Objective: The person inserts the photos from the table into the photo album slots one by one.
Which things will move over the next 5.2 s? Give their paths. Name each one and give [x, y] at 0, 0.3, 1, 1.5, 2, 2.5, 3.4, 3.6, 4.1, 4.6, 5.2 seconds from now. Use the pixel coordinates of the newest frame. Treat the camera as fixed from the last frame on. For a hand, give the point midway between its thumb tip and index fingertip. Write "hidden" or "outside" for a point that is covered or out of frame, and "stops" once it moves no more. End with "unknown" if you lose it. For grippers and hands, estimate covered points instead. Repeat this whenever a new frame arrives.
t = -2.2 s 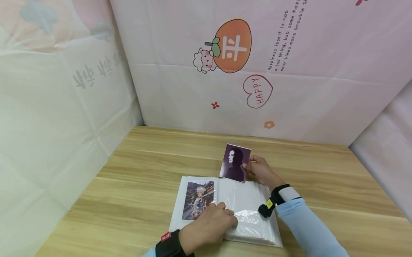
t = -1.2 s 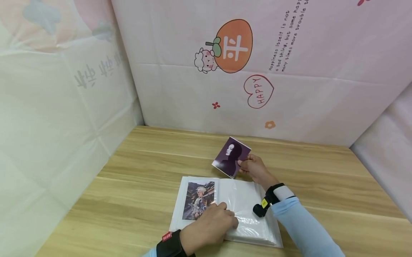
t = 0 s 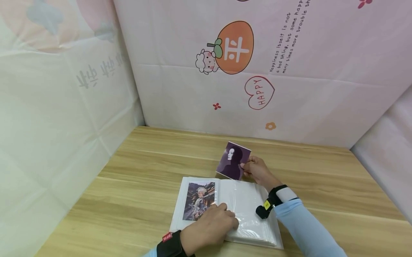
purple portrait photo: [234, 161] [233, 158] [233, 163] [239, 166] [241, 167] [241, 170] [240, 180] [241, 182] [240, 186] [239, 191] [238, 195]
right hand: [247, 163] [246, 161] [246, 164] [255, 158] [255, 158] [253, 162] [253, 167] [253, 169] [252, 171] [250, 173] [249, 176]

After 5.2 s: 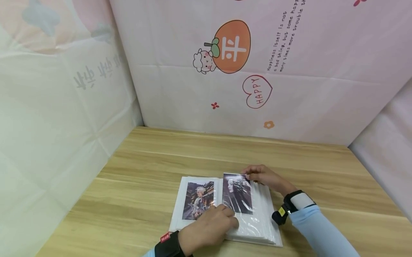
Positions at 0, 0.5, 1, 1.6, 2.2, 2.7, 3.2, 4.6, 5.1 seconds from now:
purple portrait photo: [237, 193] [236, 197] [236, 200] stops
left hand: [232, 229] [233, 230] [234, 229] [233, 229] [234, 228] [233, 227] [234, 228] [211, 185] [202, 177]
right hand: [248, 175] [248, 179] [250, 183] [248, 184] [251, 186] [261, 201] [260, 206] stops

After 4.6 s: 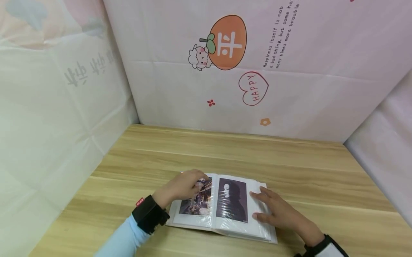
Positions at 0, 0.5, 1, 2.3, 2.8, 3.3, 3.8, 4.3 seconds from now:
left hand: [208, 183] [198, 175] [196, 177] [188, 168] [184, 180] [183, 181] [182, 183] unknown
right hand: [256, 204] [257, 204] [257, 204] [257, 205] [257, 204] [261, 204] [271, 218] unknown

